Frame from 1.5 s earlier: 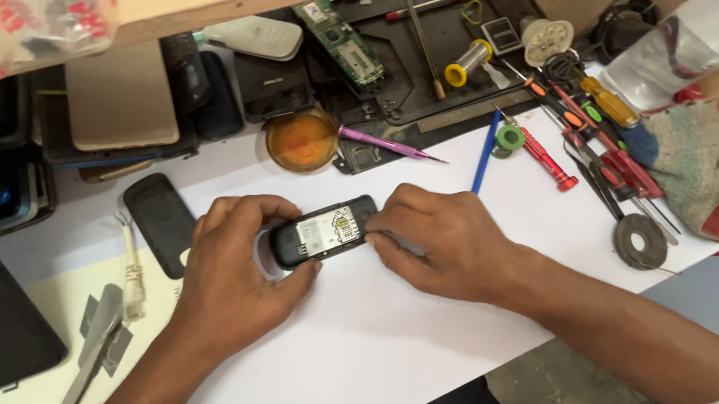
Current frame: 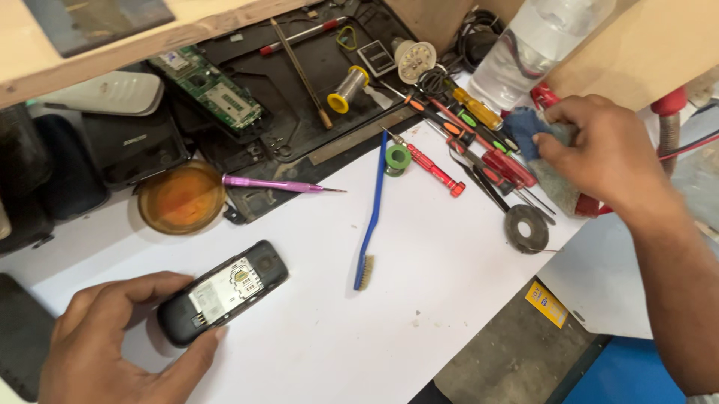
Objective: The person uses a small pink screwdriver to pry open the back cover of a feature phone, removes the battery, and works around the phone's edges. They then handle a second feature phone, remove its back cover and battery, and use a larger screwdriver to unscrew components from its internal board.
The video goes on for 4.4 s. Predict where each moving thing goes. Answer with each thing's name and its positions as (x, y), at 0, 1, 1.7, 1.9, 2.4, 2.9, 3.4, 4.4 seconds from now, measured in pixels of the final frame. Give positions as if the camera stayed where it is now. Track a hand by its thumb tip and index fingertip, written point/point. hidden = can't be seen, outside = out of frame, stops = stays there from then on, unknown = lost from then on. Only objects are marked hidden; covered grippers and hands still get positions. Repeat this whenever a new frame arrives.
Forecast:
grey, blue and red cloth rag: (556, 163) (620, 152) stops
left hand: (209, 340)/(173, 295) (210, 341)/(173, 292) (209, 342)/(179, 294) (207, 344)/(178, 296) (215, 337)/(185, 288) stops
right hand: (541, 144)/(555, 116) (524, 142)/(526, 131) (515, 162)/(511, 149) (513, 164)/(509, 152) (446, 192)/(455, 178) (499, 162)/(494, 148) (504, 171)/(496, 152) (499, 145)/(499, 128)

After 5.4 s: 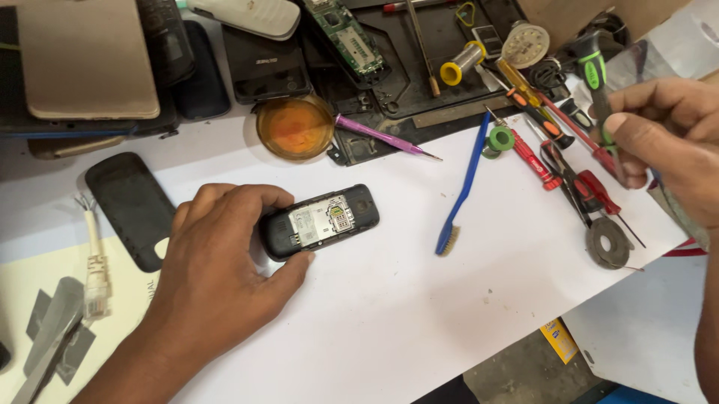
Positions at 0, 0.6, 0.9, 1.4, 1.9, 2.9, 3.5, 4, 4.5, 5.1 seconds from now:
green and black screwdriver: (599, 95) (407, 137) (378, 157) (377, 157) (374, 160) (349, 191) (360, 180) (373, 190) (384, 190) (381, 190)
left hand: (302, 262)/(287, 208) (308, 259)/(291, 203) (310, 253)/(293, 196) (314, 255)/(295, 192) (315, 255)/(296, 191) (342, 243)/(334, 223) (343, 236)/(339, 214) (341, 238)/(340, 215) (346, 243)/(342, 222) (345, 243)/(341, 219)
right hand: (614, 120)/(602, 118) (396, 182)/(386, 154) (368, 204)/(357, 175) (365, 197)/(357, 171) (362, 202)/(354, 170) (351, 220)/(331, 198) (367, 217)/(349, 182) (349, 232)/(351, 185) (346, 229)/(369, 200) (345, 228)/(362, 195)

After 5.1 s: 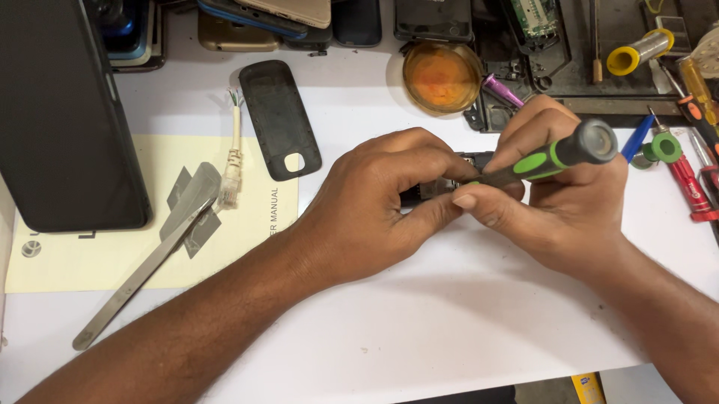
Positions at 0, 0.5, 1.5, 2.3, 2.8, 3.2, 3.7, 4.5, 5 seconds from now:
black feature phone with open back: (449, 182) (449, 183) (446, 186) (444, 173) (446, 173) (451, 166) (451, 163) stops
green and black screwdriver: (536, 163) (534, 155) (538, 152) (538, 170) (539, 162) (529, 175) (514, 175) (536, 157) (537, 156)
left hand: (464, 209)/(463, 184) (462, 205)/(462, 185) (456, 198)/(464, 184) (420, 210)/(406, 174) (417, 209)/(404, 174) (451, 216)/(449, 197) (455, 205)/(452, 195) stops
right hand: (463, 195)/(492, 165) (477, 188)/(484, 164) (468, 194)/(483, 171) (462, 201)/(478, 170) (453, 194)/(489, 175) (447, 208)/(478, 178) (474, 205)/(469, 162) (471, 187)/(477, 160) (470, 187)/(477, 160)

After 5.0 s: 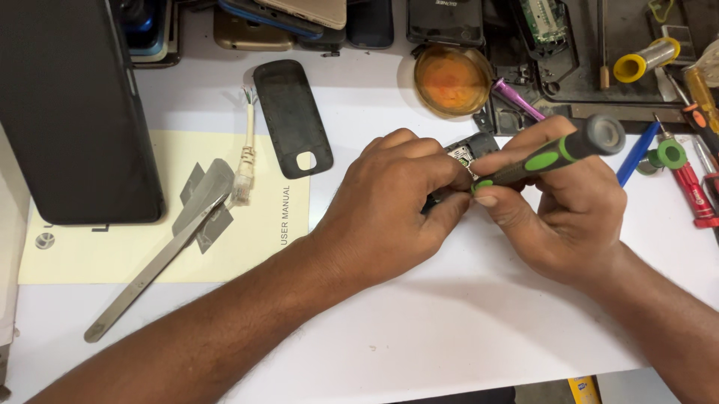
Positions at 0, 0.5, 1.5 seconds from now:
green and black screwdriver: (545, 159) (544, 183) (563, 188)
left hand: (464, 206)/(455, 199) (469, 208)/(465, 204) (471, 215)/(466, 211)
right hand: (478, 189)/(485, 163) (451, 98)/(420, 76) (403, 84)/(398, 72)

